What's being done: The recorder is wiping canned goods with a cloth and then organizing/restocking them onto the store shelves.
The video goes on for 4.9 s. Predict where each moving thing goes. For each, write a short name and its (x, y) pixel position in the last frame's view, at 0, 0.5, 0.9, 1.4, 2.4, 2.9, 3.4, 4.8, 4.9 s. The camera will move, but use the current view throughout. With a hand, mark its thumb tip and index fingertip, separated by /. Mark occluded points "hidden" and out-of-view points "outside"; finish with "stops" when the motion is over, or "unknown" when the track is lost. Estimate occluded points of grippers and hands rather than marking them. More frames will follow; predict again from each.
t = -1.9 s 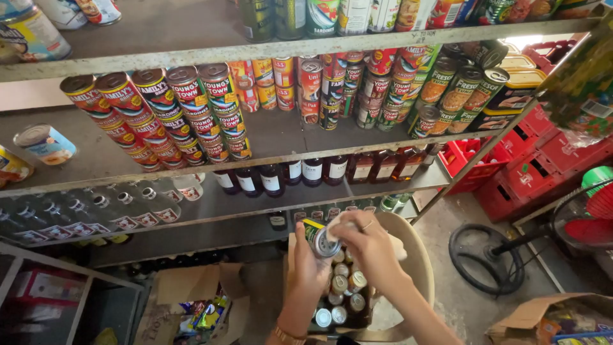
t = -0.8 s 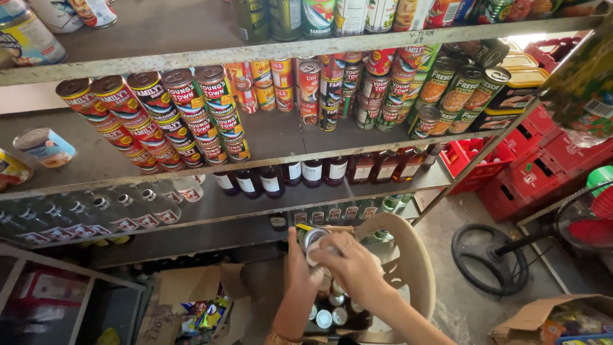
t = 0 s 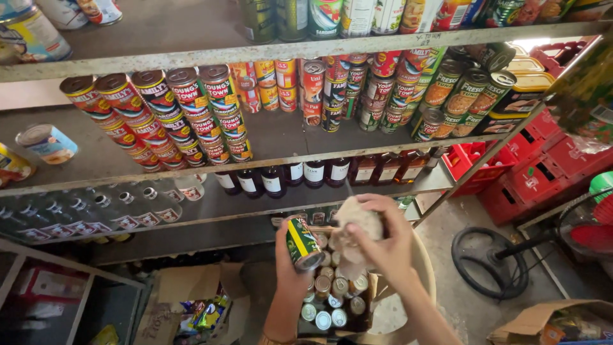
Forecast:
green Young's Town sardine can: (303, 243) (310, 263) (309, 251) (312, 258) (306, 242) (312, 231) (315, 237) (315, 235) (315, 228)
beige wiping cloth: (356, 228) (327, 265) (322, 260) (338, 249) (326, 256) (319, 245) (329, 277) (326, 266) (320, 249)
left hand: (287, 232)/(298, 222) (289, 243)/(309, 235) (284, 241)/(301, 232) (294, 243)/(307, 235) (287, 234)/(310, 226) (294, 226)/(313, 230) (309, 224)/(312, 217) (298, 219)/(315, 223) (294, 217)/(317, 218)
right hand: (350, 227)/(360, 207) (314, 242)/(310, 244) (328, 276)/(308, 264) (339, 222)/(339, 206) (323, 224)/(311, 202) (322, 248)/(329, 212) (330, 228)/(333, 198) (329, 246)/(315, 230) (326, 258)/(311, 243)

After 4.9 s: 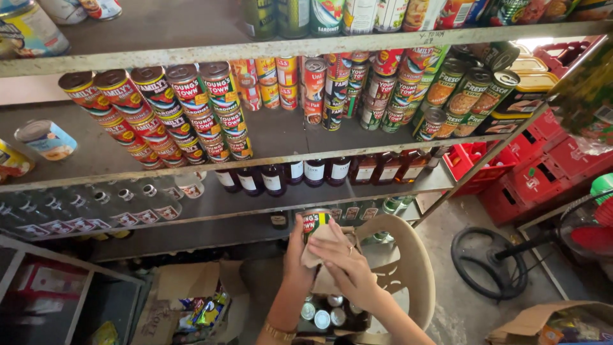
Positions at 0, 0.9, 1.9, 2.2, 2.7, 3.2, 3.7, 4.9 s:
green Young's Town sardine can: (315, 230) (325, 240) (319, 240) (316, 229) (302, 225) (306, 231) (312, 243) (308, 247)
beige wiping cloth: (321, 251) (327, 231) (326, 216) (329, 261) (320, 249) (319, 226) (329, 241) (342, 265)
left hand: (295, 218)/(318, 219) (316, 226)/(322, 220) (303, 219)/(317, 220) (300, 218)/(322, 220) (307, 240)/(293, 212) (290, 216)/(310, 212) (288, 224)/(315, 225) (328, 257)/(312, 224)
right hand: (327, 260)/(312, 245) (337, 238)/(338, 208) (338, 233)/(317, 219) (335, 263)/(313, 250) (331, 264)/(305, 250) (326, 239)/(310, 226) (338, 222)/(324, 204) (334, 258)/(326, 248)

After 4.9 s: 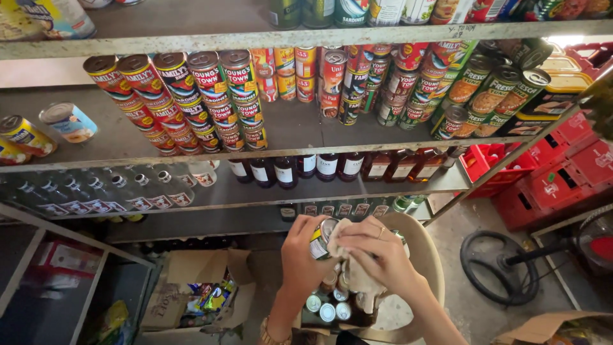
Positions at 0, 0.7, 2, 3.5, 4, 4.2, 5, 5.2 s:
green Young's Town sardine can: (323, 240) (317, 226) (298, 131) (275, 134) stops
green Young's Town sardine can: (448, 123) (448, 123) (448, 123) (448, 123) (448, 123) (448, 123) (411, 147) (392, 176)
beige wiping cloth: (356, 261) (379, 257) (331, 183) (316, 193) (404, 176) (437, 180) (444, 183) (415, 186)
left hand: (342, 251)/(327, 217) (329, 228)/(318, 216) (293, 138)/(288, 124) (284, 156)/(267, 142) (387, 141)/(387, 133) (423, 136)/(426, 126) (429, 151)/(412, 138) (410, 184)/(391, 160)
right hand: (349, 253)/(342, 242) (368, 221)/(367, 223) (316, 155)/(310, 130) (296, 164)/(287, 131) (420, 136)/(425, 123) (459, 144)/(466, 128) (461, 147)/(468, 132) (430, 157)/(431, 153)

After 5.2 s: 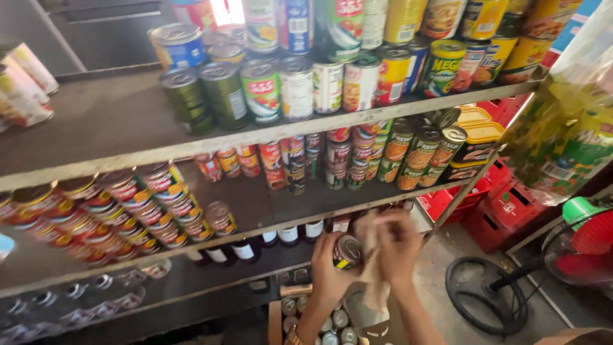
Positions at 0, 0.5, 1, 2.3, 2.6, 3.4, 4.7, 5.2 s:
green Young's Town sardine can: (346, 252) (305, 291) (292, 325) (297, 341) (291, 338) (304, 338) (284, 296) (291, 300)
beige wiping cloth: (372, 257) (324, 309) (313, 337) (306, 338) (313, 338) outside (298, 330) (301, 328)
left hand: (365, 257)/(343, 235) (317, 294)/(308, 272) (313, 332)/(289, 305) outside/(291, 320) (315, 344)/(286, 316) outside/(301, 316) (260, 282)/(291, 279) (269, 285)/(298, 283)
right hand: (380, 224)/(380, 221) (316, 300)/(310, 288) outside/(305, 339) (314, 344)/(307, 333) outside/(317, 344) outside (303, 340)/(299, 332) outside/(300, 339)

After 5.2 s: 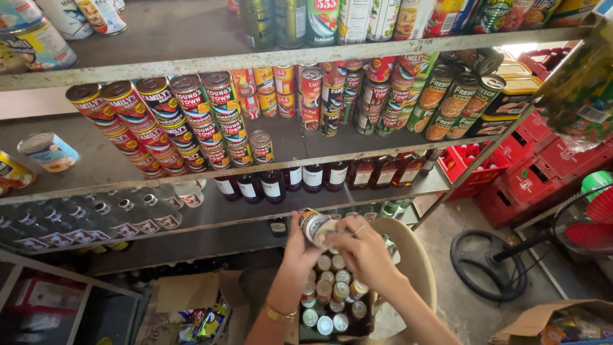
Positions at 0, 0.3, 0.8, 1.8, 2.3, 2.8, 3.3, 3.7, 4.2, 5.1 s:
green Young's Town sardine can: (314, 227) (313, 220) (318, 214) (341, 236) (346, 227) (333, 235) (335, 247) (328, 239) (326, 234) (346, 259)
beige wiping cloth: (329, 233) (323, 230) (336, 225) (360, 262) (359, 267) (355, 254) (347, 253) (342, 258) (353, 242) (379, 238)
left hand: (294, 213)/(321, 213) (296, 207)/(318, 208) (304, 206)/(322, 207) (316, 213)/(328, 213) (358, 229)/(341, 212) (321, 220)/(329, 215) (323, 231)/(332, 225) (340, 233)/(326, 227) (303, 218)/(324, 215) (361, 277)/(352, 243)
right hand: (338, 250)/(329, 240) (328, 242)/(323, 235) (348, 222)/(344, 194) (360, 212)/(344, 209) (369, 210)/(362, 201) (356, 214)/(353, 208) (355, 220)/(340, 194) (352, 228)/(341, 211) (359, 231)/(355, 210) (377, 211)/(373, 202)

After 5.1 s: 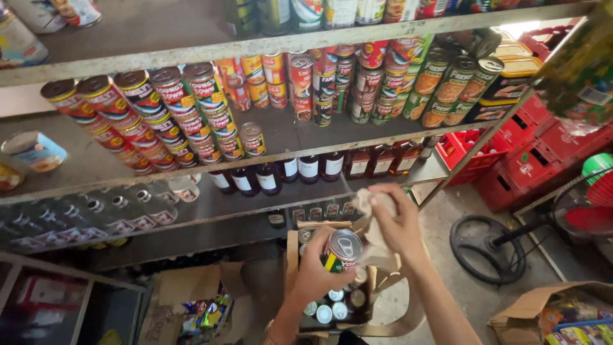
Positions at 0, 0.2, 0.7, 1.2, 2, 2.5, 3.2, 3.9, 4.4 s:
green Young's Town sardine can: (341, 252) (328, 243) (321, 240) (326, 242) (328, 243) (323, 230) (313, 224) (267, 149) (253, 118)
beige wiping cloth: (374, 230) (362, 246) (343, 246) (341, 242) (359, 258) (368, 244) (334, 244) (302, 203) (288, 175)
left hand: (357, 270)/(346, 236) (347, 262)/(338, 227) (338, 258)/(321, 224) (342, 255)/(327, 224) (351, 255)/(329, 226) (309, 222)/(320, 218) (309, 231)/(309, 219) (272, 165)/(249, 138) (254, 134)/(236, 122)
right hand: (371, 202)/(367, 193) (350, 252)/(342, 244) (347, 251)/(337, 239) (343, 248)/(337, 241) (335, 246)/(327, 239) (361, 210)/(354, 188) (331, 204)/(324, 177) (273, 172)/(274, 152) (275, 145)/(267, 118)

